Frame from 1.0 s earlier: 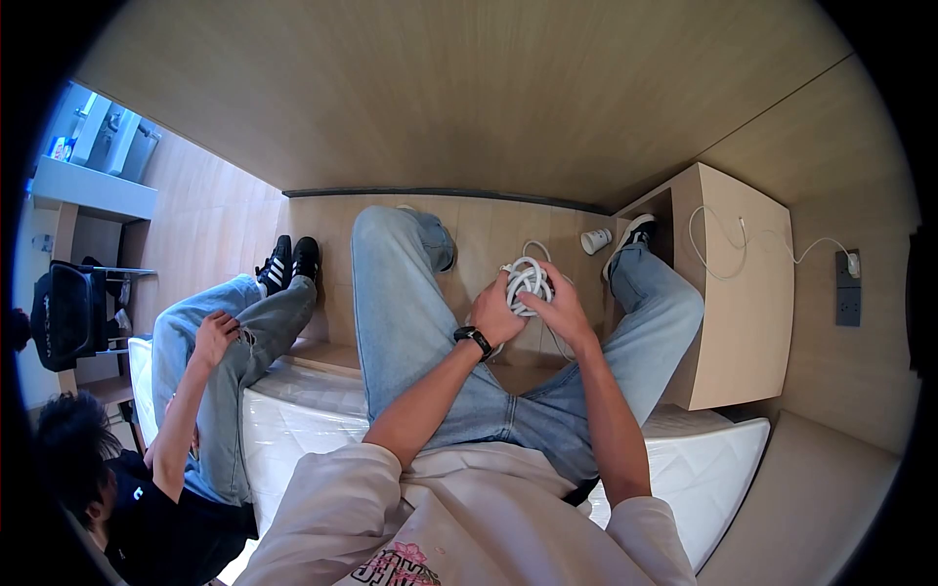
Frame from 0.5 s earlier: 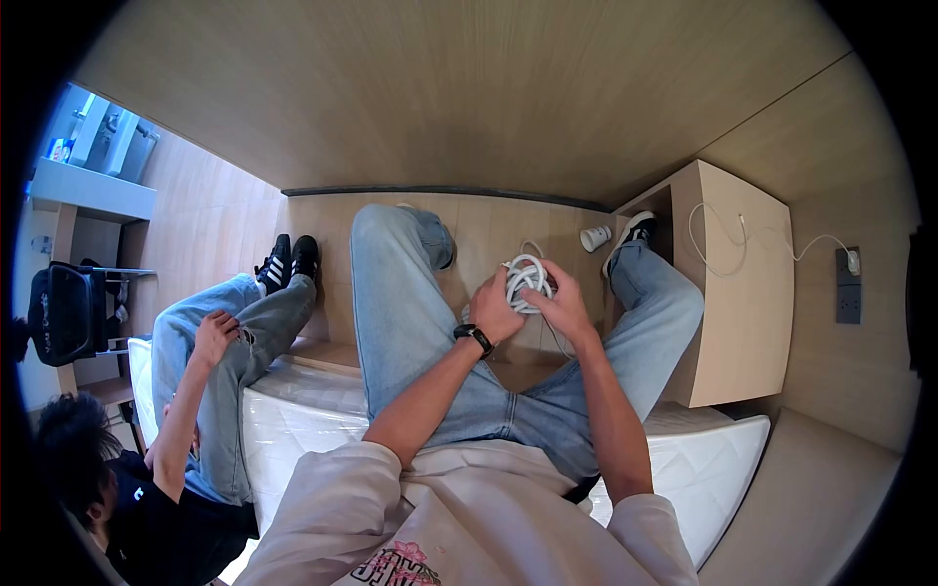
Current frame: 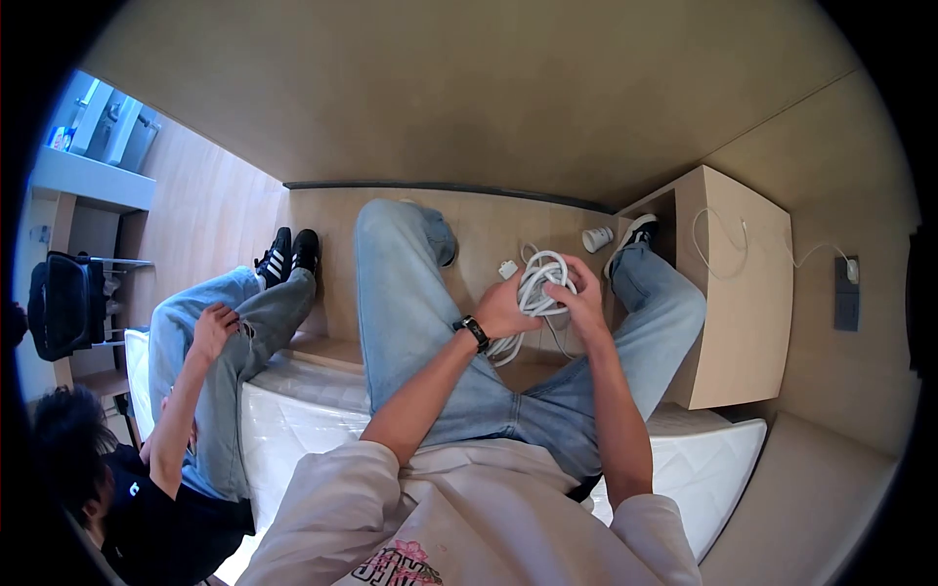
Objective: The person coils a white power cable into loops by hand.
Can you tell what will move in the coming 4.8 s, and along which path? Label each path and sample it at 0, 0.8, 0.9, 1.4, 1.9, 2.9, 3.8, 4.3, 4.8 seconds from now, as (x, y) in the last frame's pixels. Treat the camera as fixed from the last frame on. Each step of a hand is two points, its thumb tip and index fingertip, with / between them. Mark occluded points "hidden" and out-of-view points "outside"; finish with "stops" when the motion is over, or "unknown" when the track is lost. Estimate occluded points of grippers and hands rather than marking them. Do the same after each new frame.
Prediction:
coiled white power cable: (535, 294) (534, 279) (531, 279) (474, 269) (483, 275) (520, 311) (544, 300) (533, 305) (529, 311)
left hand: (541, 323)/(534, 276) (528, 296)/(513, 270) (527, 295)/(508, 270) (488, 254)/(480, 251) (461, 236)/(469, 244) (529, 280)/(535, 282) (508, 256)/(518, 237) (528, 284)/(515, 236) (525, 286)/(520, 266)
right hand: (546, 287)/(552, 259) (571, 270)/(560, 267) (552, 280)/(546, 261) (518, 312)/(518, 285) (567, 288)/(564, 308) (527, 294)/(508, 298) (529, 316)/(527, 284) (518, 325)/(517, 291) (520, 332)/(515, 294)

